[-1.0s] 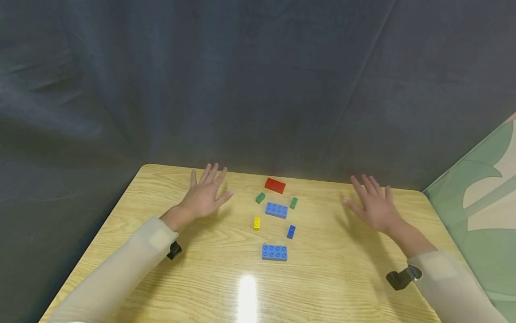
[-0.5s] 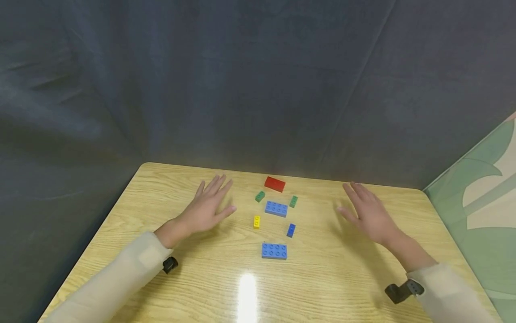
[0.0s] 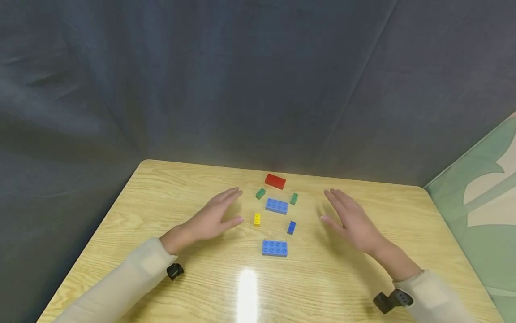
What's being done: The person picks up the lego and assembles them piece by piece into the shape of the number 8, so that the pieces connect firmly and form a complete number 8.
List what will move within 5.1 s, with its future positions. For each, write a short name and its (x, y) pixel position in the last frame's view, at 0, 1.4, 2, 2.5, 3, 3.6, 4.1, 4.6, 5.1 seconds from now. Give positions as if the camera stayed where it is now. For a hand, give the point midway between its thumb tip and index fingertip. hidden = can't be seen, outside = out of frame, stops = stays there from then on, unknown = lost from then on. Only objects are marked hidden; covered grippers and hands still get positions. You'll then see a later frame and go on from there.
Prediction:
small yellow lego brick: (257, 219) (257, 219) (257, 219) (257, 219) (258, 218) (258, 217) (257, 217) (258, 220) (261, 230)
left hand: (248, 205) (265, 215) (266, 220) (266, 220) (266, 220) (266, 219) (267, 218) (267, 222) (270, 231)
right hand: (329, 205) (293, 244) (287, 247) stops

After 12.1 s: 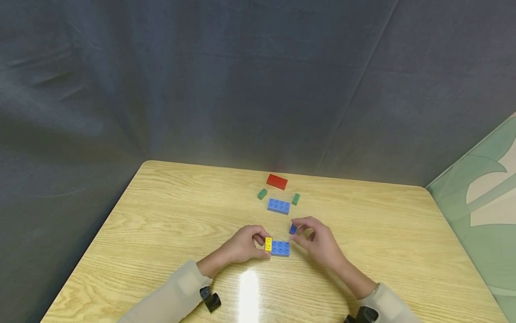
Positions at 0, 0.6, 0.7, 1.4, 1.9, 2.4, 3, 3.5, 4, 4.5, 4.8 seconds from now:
small dark blue lego brick: (293, 229) (293, 229) (293, 229) (294, 228) (294, 227) (295, 226) (295, 227) (295, 227) (294, 229) (291, 235) (289, 239)

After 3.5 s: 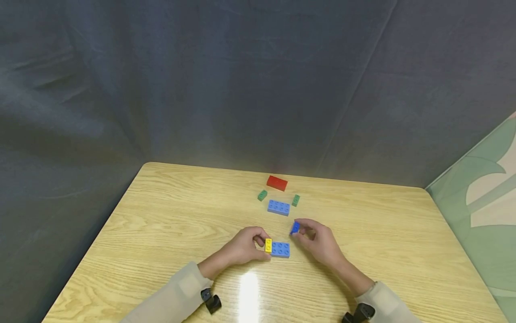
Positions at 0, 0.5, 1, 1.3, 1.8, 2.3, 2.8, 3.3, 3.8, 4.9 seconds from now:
small dark blue lego brick: (295, 228) (294, 230) (291, 236) (289, 240) (288, 246) stops
right hand: (300, 229) (299, 231) (296, 237) (294, 241) (291, 246) (291, 248) stops

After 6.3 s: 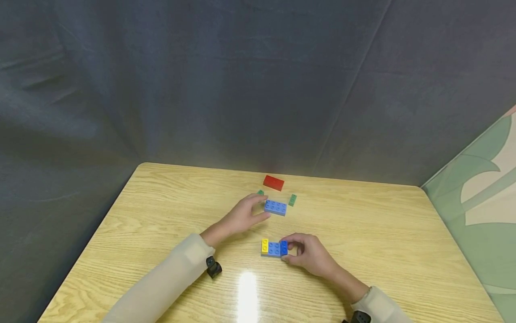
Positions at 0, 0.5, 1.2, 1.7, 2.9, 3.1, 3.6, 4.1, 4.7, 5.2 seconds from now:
large light blue lego brick: (276, 207) (276, 207) (275, 209) (276, 211) (275, 211) (275, 211) (276, 211) (276, 216) (277, 227) (277, 235)
left hand: (275, 205) (280, 206) (279, 207) (280, 209) (279, 207) (279, 206) (279, 208) (279, 214) (280, 225) (279, 235)

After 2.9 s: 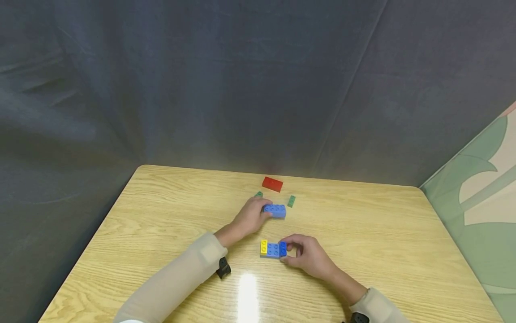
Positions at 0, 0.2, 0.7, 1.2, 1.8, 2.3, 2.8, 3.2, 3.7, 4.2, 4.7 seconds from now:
large light blue lego brick: (274, 212) (274, 211) (275, 212) (275, 216) (276, 227) (275, 236) (275, 243) stops
left hand: (278, 208) (278, 207) (278, 209) (278, 215) (278, 226) (278, 236) (277, 243) stops

